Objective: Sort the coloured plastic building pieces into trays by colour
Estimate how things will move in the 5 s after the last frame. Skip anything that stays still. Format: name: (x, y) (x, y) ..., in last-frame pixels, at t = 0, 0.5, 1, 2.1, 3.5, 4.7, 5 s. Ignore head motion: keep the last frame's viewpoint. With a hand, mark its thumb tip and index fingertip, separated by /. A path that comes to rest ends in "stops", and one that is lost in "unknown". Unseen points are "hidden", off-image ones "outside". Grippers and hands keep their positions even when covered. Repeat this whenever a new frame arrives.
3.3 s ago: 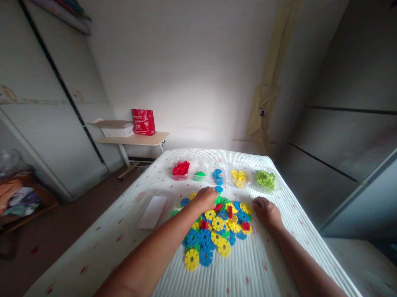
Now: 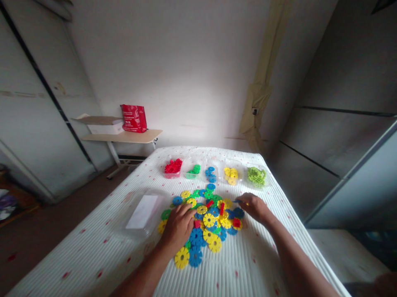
blue flower discs: (236, 202) (237, 206) (238, 210) (218, 171) (210, 172) hidden hidden
yellow flower disc: (191, 202) (191, 202) (191, 202) (191, 202) (192, 204) (192, 200) (202, 204)
left hand: (190, 217)/(198, 212) (190, 217)/(197, 212) (190, 217)/(197, 212) (190, 217)/(197, 212) (190, 211)/(193, 203) (189, 206)/(193, 198) (199, 210)/(201, 204)

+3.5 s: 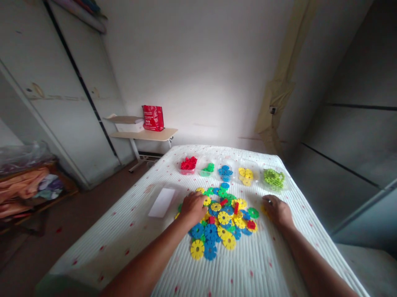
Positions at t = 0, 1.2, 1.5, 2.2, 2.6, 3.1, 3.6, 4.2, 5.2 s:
yellow flower disc: (207, 200) (207, 196) (216, 202) (219, 201) (223, 213) (223, 217) (228, 200) (246, 173) hidden
yellow flower disc: (223, 218) (223, 218) (223, 218) (223, 218) (223, 218) (223, 218) (228, 200) (247, 175) hidden
left hand: (205, 207)/(208, 200) (204, 202)/(207, 195) (214, 207)/(215, 202) (216, 205)/(219, 201) (221, 218)/(228, 208) (219, 224)/(226, 217) (228, 207)/(230, 199) (240, 181)/(238, 175) (212, 219)/(215, 213)
right hand: (265, 201)/(261, 201) (265, 201)/(261, 201) (265, 201)/(262, 201) (266, 202)/(262, 201) (265, 201)/(262, 201) (265, 201)/(262, 201) (265, 201)/(261, 200) (266, 201)/(262, 201) (229, 189)/(225, 187)

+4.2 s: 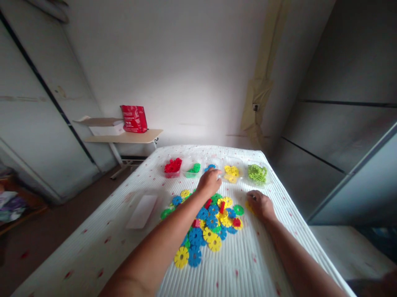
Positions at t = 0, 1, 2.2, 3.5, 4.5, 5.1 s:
blue flower disc: hidden (210, 185) (211, 170) hidden hidden hidden
left hand: (224, 180)/(222, 174) (196, 223)/(200, 216) (195, 222)/(200, 217) (195, 223)/(200, 220) (196, 223)/(201, 220) (190, 221)/(197, 218)
right hand: (250, 197)/(247, 197) (215, 189)/(211, 187) (237, 199)/(234, 195) (214, 216)/(211, 208) (207, 213)/(205, 205) (225, 184)/(224, 183)

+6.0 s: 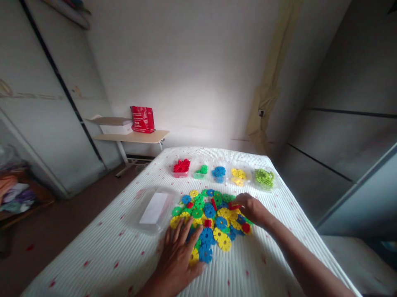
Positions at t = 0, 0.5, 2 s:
left hand: (199, 262)/(201, 228) (205, 251)/(207, 222) (196, 236)/(197, 219)
right hand: (241, 206)/(233, 209) (239, 207)/(231, 208) (246, 196)/(242, 196)

